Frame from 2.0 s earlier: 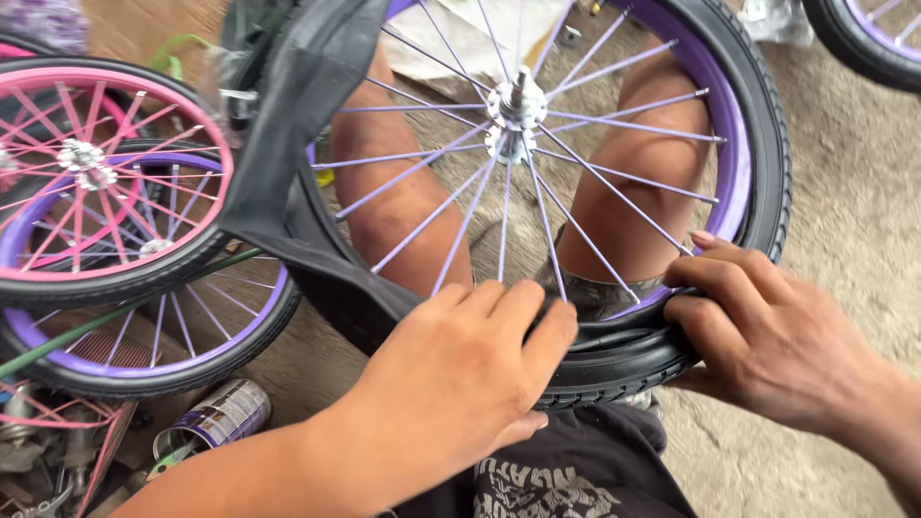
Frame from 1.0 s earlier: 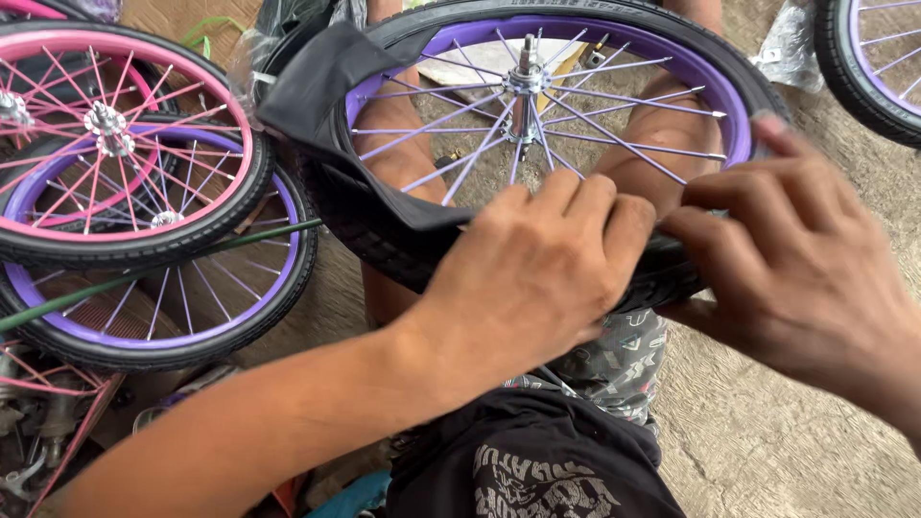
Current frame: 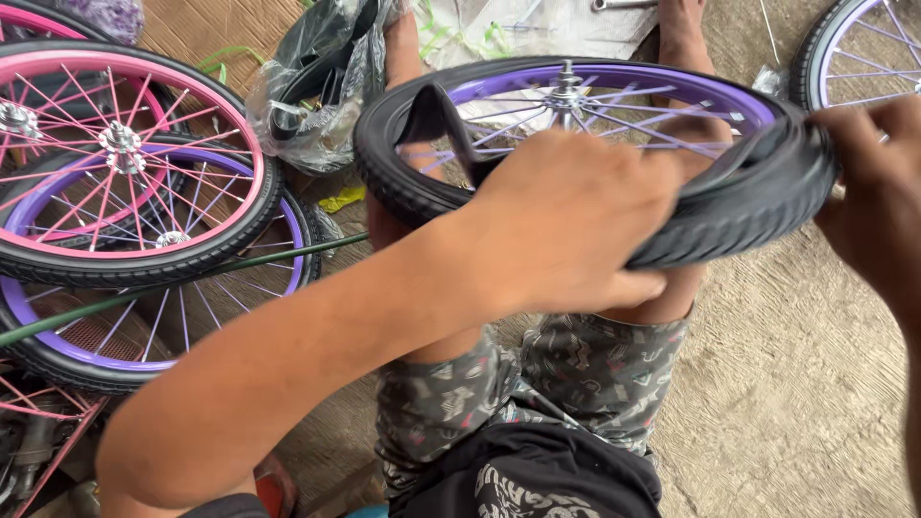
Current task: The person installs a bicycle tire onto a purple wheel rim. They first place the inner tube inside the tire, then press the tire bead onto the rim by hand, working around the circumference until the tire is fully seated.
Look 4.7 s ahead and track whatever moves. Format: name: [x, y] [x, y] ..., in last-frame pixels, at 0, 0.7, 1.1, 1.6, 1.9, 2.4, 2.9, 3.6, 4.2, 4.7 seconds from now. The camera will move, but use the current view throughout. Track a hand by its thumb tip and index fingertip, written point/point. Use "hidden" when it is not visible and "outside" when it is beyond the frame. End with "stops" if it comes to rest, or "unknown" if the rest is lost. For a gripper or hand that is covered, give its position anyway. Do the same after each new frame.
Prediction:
purple bicycle wheel with black tire: [576, 129] [601, 299] [636, 478] [612, 387] [605, 341] [526, 316] [527, 336] [522, 333] [534, 338] [544, 348]
black rubber inner tube: [443, 127] [775, 330] outside [915, 392] [808, 404] [689, 347] [696, 353] [672, 367] [666, 380] [706, 404]
left hand: [656, 292]/[620, 196] outside/[752, 347] outside [607, 211]/[617, 85] [530, 242]/[517, 115] [499, 189]/[473, 84] [478, 148]/[517, 85] [507, 168]/[488, 72] [502, 138]/[499, 104] [499, 111]/[508, 90]
right hand: [785, 168]/[805, 128] [590, 55]/[587, 24] [570, 93]/[558, 35] outside [726, 283]/[713, 208] [637, 213]/[589, 181] [572, 202]/[567, 75] [555, 163]/[552, 80] [589, 132]/[586, 107] [583, 139]/[605, 94]

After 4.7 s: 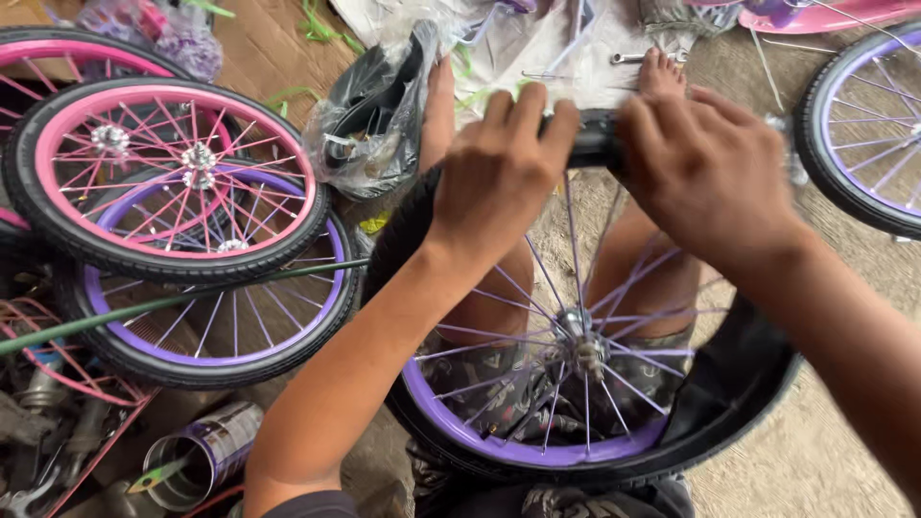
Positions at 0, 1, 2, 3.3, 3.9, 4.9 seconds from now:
purple bicycle wheel with black tire: [578, 331] [618, 300] [603, 306] [588, 326] [585, 328] [576, 327]
black rubber inner tube: [727, 374] [488, 215] [452, 275] [651, 229] [660, 238] hidden
left hand: [540, 131]/[549, 113] [428, 292]/[414, 238] [475, 171]/[557, 110] [446, 177]/[447, 137] [439, 230]/[435, 167] [422, 255]/[410, 196]
right hand: [613, 150]/[632, 112] [555, 209]/[553, 149] [553, 161]/[556, 85] [548, 152]/[528, 115] [536, 150]/[533, 120] [583, 197]/[550, 123]

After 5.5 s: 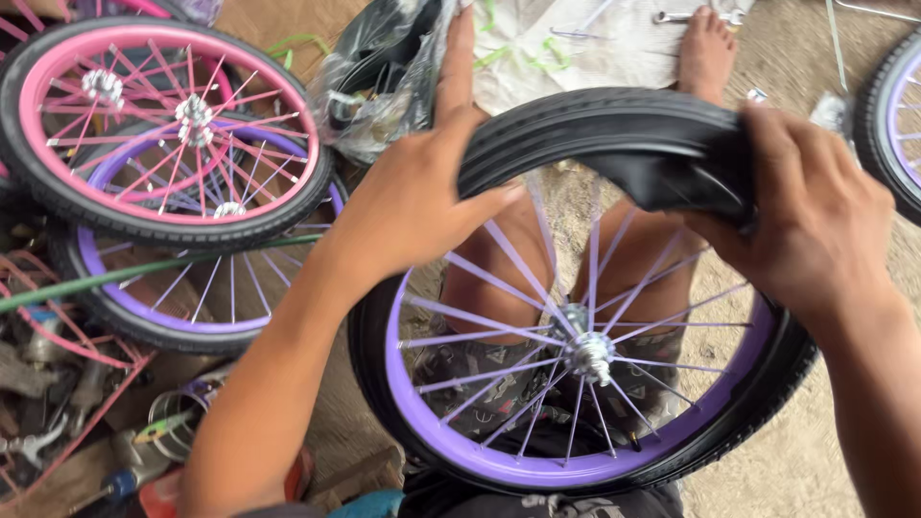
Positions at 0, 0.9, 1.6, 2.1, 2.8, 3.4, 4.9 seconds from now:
black rubber inner tube: [676, 180] [637, 196] [585, 208] [552, 205] [583, 159] hidden hidden
left hand: [510, 204]/[486, 133] [571, 174]/[568, 112] [572, 148]/[611, 103] [584, 139]/[644, 84] [514, 158]/[554, 102] [526, 132]/[548, 99] [455, 199]/[473, 141]
right hand: [677, 215]/[750, 97] [690, 239]/[747, 135] [613, 212]/[614, 150] [597, 174]/[644, 124] [643, 165]/[632, 110] [581, 208]/[582, 162] [649, 203]/[629, 151]

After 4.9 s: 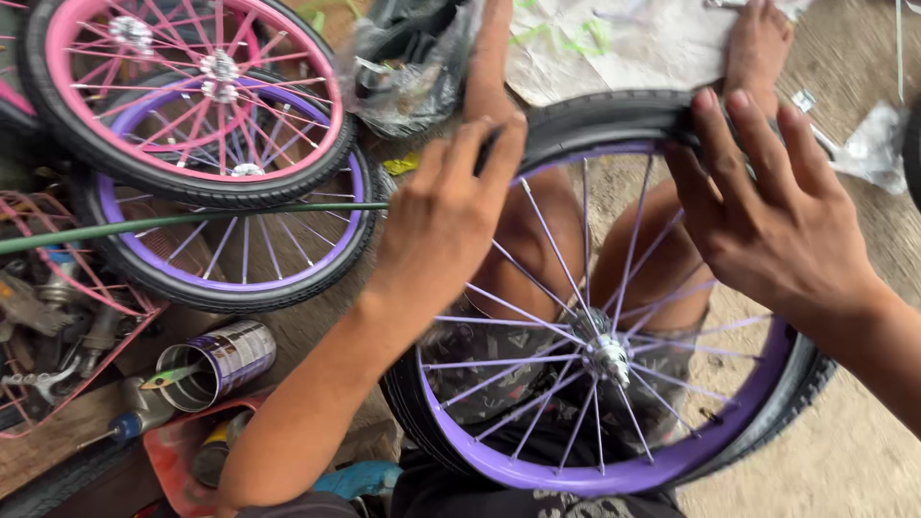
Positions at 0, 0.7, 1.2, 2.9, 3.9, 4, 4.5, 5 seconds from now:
purple bicycle wheel with black tire: [600, 338] [611, 343] [597, 348] [587, 349] [565, 329] [571, 326] [582, 315] [578, 340]
left hand: [484, 178]/[510, 117] [516, 211]/[521, 135] [721, 200]/[794, 96] [714, 165]/[663, 132] [471, 173]/[437, 158] [443, 191]/[414, 180] [434, 314]/[397, 256] [568, 183]/[581, 111]
right hand: [688, 201]/[675, 142] [753, 220]/[787, 156] [737, 222]/[819, 147] [772, 197]/[772, 193] [668, 163]/[689, 97] [618, 152]/[633, 82] [523, 162]/[534, 117] [784, 201]/[823, 188]

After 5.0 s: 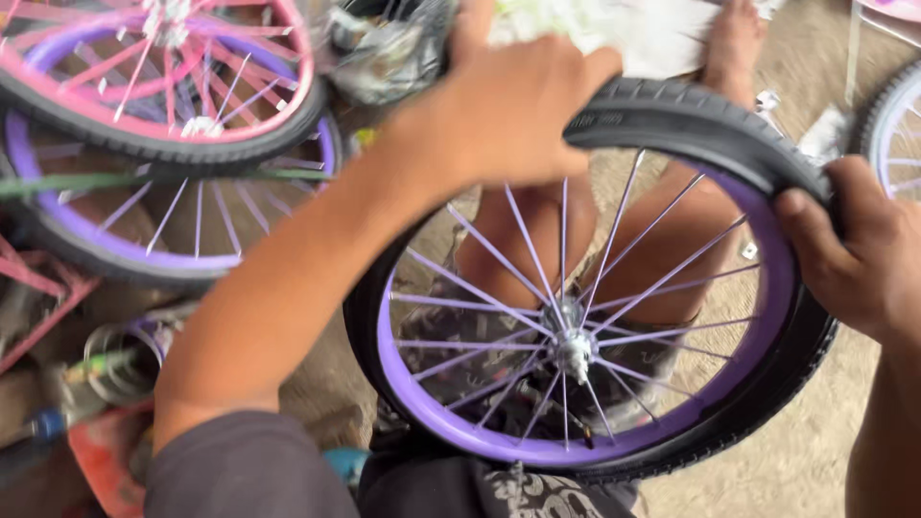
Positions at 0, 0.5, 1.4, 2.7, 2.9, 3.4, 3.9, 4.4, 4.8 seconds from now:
purple bicycle wheel with black tire: [573, 328] [593, 323] [587, 325] [610, 314] [609, 316] [606, 319] [610, 320] [598, 320] [578, 322]
left hand: [579, 163]/[599, 86] [640, 159]/[605, 74] [678, 136]/[623, 139] [525, 189]/[513, 177] [532, 172]/[532, 176] [466, 286]/[421, 244] [433, 292]/[462, 261] [399, 386]/[426, 368] [364, 373]/[404, 368]
right hand: [779, 194]/[812, 183] [677, 163]/[693, 85] [662, 129]/[645, 129] [531, 119]/[557, 128] [524, 127]/[554, 130] [517, 132]/[553, 126] [543, 126]/[567, 122] [794, 138]/[768, 140] [828, 282]/[788, 296]

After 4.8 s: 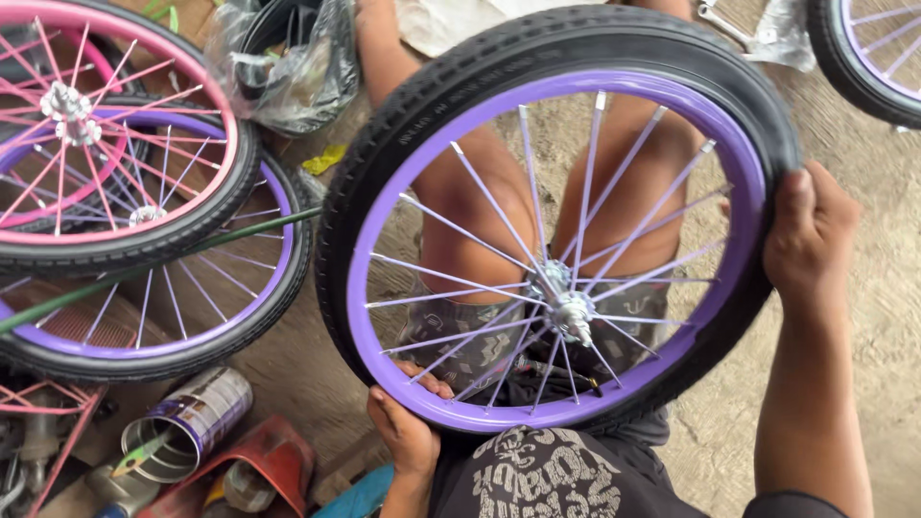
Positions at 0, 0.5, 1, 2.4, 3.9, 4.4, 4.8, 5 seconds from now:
purple bicycle wheel with black tire: [558, 285] [535, 270] [576, 150] [546, 167] [582, 160] [589, 154] [590, 150] [598, 144]
left hand: [371, 392]/[411, 374] [309, 370]/[348, 352] [354, 277]/[360, 248] [343, 293]/[340, 283] [339, 267]/[365, 262] [347, 269]/[384, 262] [358, 295]/[389, 268] [411, 320]/[405, 275]
right hand: [797, 174]/[764, 196] [774, 143]/[719, 174] [817, 170]/[757, 178] [760, 265]/[706, 262] [839, 161]/[781, 183] [825, 142]/[742, 155] [835, 137]/[752, 149] [826, 144]/[762, 133]

